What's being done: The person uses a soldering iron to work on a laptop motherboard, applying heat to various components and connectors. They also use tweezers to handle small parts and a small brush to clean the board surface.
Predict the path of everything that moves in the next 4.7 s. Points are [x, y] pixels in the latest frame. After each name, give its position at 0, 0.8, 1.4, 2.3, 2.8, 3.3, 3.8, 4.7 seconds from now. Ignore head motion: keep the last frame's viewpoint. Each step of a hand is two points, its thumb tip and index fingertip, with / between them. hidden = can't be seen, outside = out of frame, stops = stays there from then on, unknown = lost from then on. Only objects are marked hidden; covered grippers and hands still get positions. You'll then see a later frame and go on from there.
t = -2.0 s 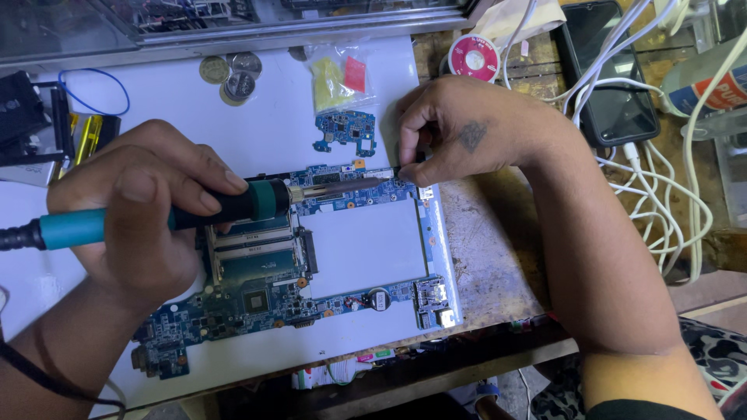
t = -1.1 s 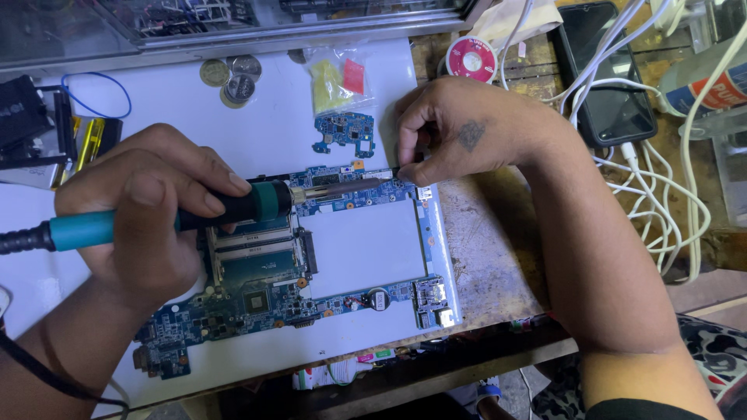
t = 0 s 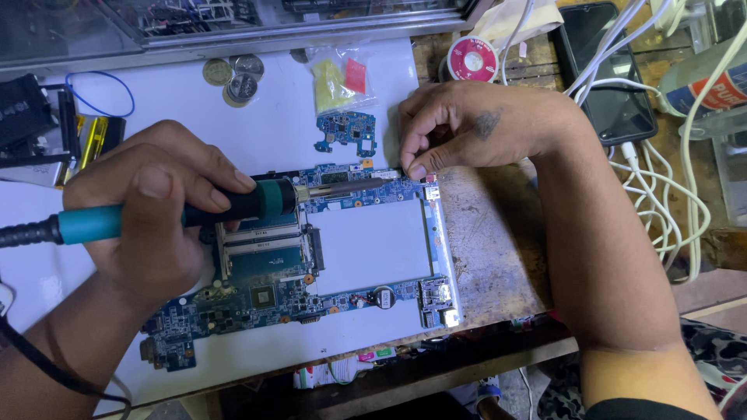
teal and black soldering iron: [215, 208] [224, 213] [173, 201] [147, 209] [178, 229] [180, 237] [148, 203] [128, 193]
left hand: [154, 169]/[202, 209] [168, 184]/[219, 213] [76, 153]/[159, 201] [27, 158]/[141, 203] [107, 195]/[173, 226] [114, 207]/[175, 235] [32, 151]/[126, 204] outside/[108, 189]
right hand: [413, 180]/[404, 174] [418, 184]/[410, 171] [398, 138]/[397, 135] [362, 112]/[356, 98] [360, 121]/[358, 102] [359, 123]/[361, 107] stops

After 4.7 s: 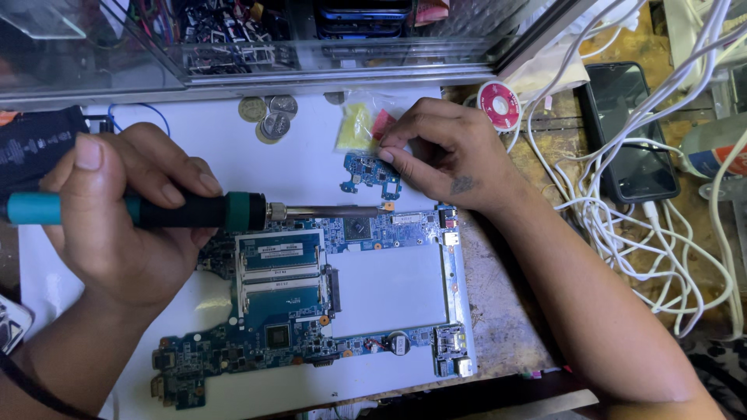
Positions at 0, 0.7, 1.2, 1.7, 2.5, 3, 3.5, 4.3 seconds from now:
teal and black soldering iron: [181, 211] [165, 195] [102, 197] [114, 264] [83, 216] [121, 242] [122, 250] [125, 248]
left hand: [87, 145]/[160, 206] [49, 131]/[145, 183] outside/[76, 188] outside/[91, 261] outside/[57, 227] outside/[93, 239] outside/[109, 243] outside/[109, 240]
right hand: [386, 157]/[390, 148] [386, 159]/[379, 129] [385, 158]/[382, 137] [386, 154]/[388, 140] [389, 151]/[391, 134] [374, 155]/[379, 136] [376, 157]/[382, 139] [374, 159]/[375, 133]

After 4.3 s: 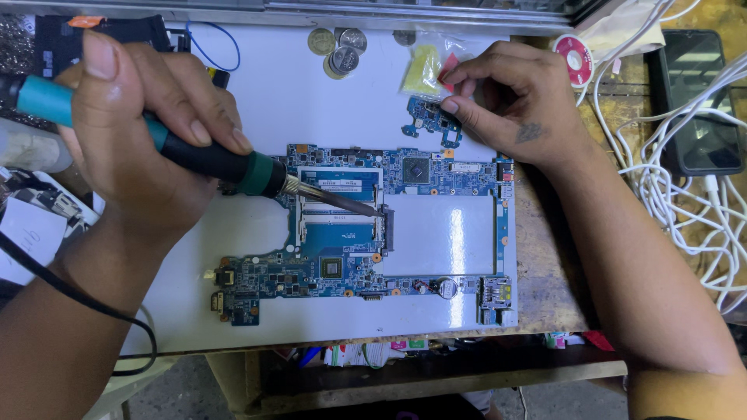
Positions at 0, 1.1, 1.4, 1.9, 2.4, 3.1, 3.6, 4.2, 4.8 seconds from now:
teal and black soldering iron: [202, 156] [199, 156] [201, 161] [199, 160] [201, 166] [197, 206] [187, 211] [189, 214] [191, 218]
left hand: [96, 55]/[183, 149] [90, 50]/[177, 145] [94, 52]/[185, 151] [86, 54]/[176, 149] [92, 57]/[178, 156] [195, 191]/[193, 198] [209, 172]/[185, 199] [235, 198]/[184, 206] [240, 200]/[188, 208]

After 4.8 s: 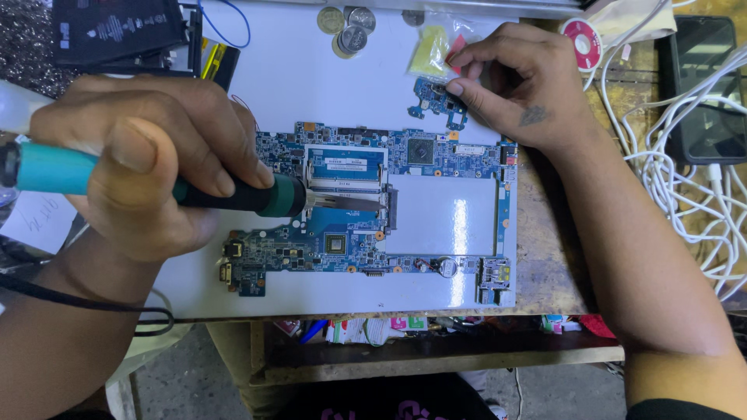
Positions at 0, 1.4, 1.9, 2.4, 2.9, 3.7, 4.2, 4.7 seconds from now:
teal and black soldering iron: [207, 190] [207, 190] [211, 189] [209, 188] [209, 186] [216, 187] [211, 173] [206, 167]
left hand: [254, 174]/[204, 180] [254, 170]/[208, 181] [261, 187]/[209, 183] [250, 167]/[208, 177] [237, 154]/[207, 175] [249, 160]/[214, 173] [174, 100]/[207, 169] [173, 89]/[202, 160]

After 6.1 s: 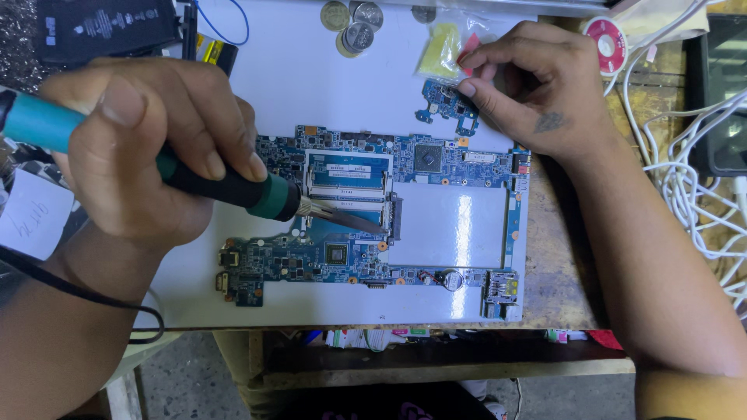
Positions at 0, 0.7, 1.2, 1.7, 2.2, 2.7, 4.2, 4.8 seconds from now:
teal and black soldering iron: [201, 177] [200, 174] [210, 167] [199, 159] [194, 130] [168, 122] [195, 147] [192, 145]
left hand: [131, 96]/[196, 172] [132, 93]/[196, 166] [130, 81]/[193, 161] [116, 68]/[188, 138] [108, 27]/[178, 105] [36, 14]/[151, 101] [97, 47]/[184, 134] [91, 41]/[183, 132]
right hand: [467, 85]/[471, 62] [466, 88]/[470, 69] [467, 86]/[469, 65] [474, 82]/[476, 70] [474, 79]/[476, 67] [479, 88]/[485, 76] [485, 99]/[490, 72] [492, 92]/[498, 75]

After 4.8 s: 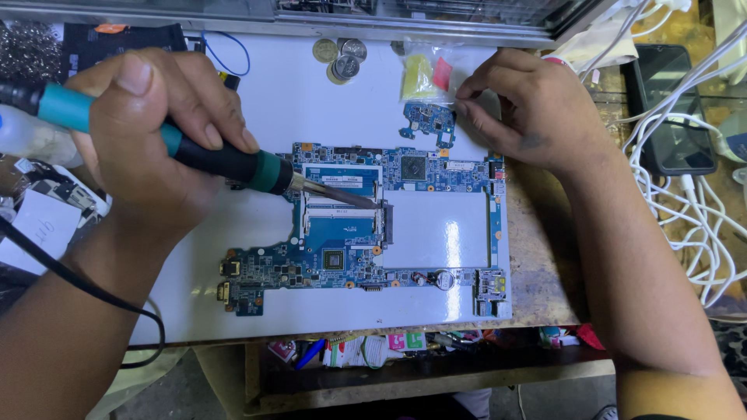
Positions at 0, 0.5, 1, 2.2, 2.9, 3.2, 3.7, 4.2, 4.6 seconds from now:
teal and black soldering iron: [210, 157] [214, 162] [208, 160] [139, 93] [204, 169] [212, 169] [213, 166] [220, 164] [220, 167]
left hand: [137, 70]/[199, 149] [145, 79]/[201, 152] [140, 81]/[199, 154] [19, 14]/[114, 72] [151, 99]/[207, 142] [190, 114]/[227, 137] [155, 90]/[210, 161] [158, 84]/[211, 159] [155, 84]/[210, 161]
right hand: [465, 112]/[469, 97] [458, 122]/[462, 97] [464, 110]/[466, 100] [478, 109]/[474, 100] [460, 126]/[457, 117] [456, 124]/[456, 113] [454, 128]/[455, 115] [446, 133]/[454, 114] [447, 132]/[454, 114]

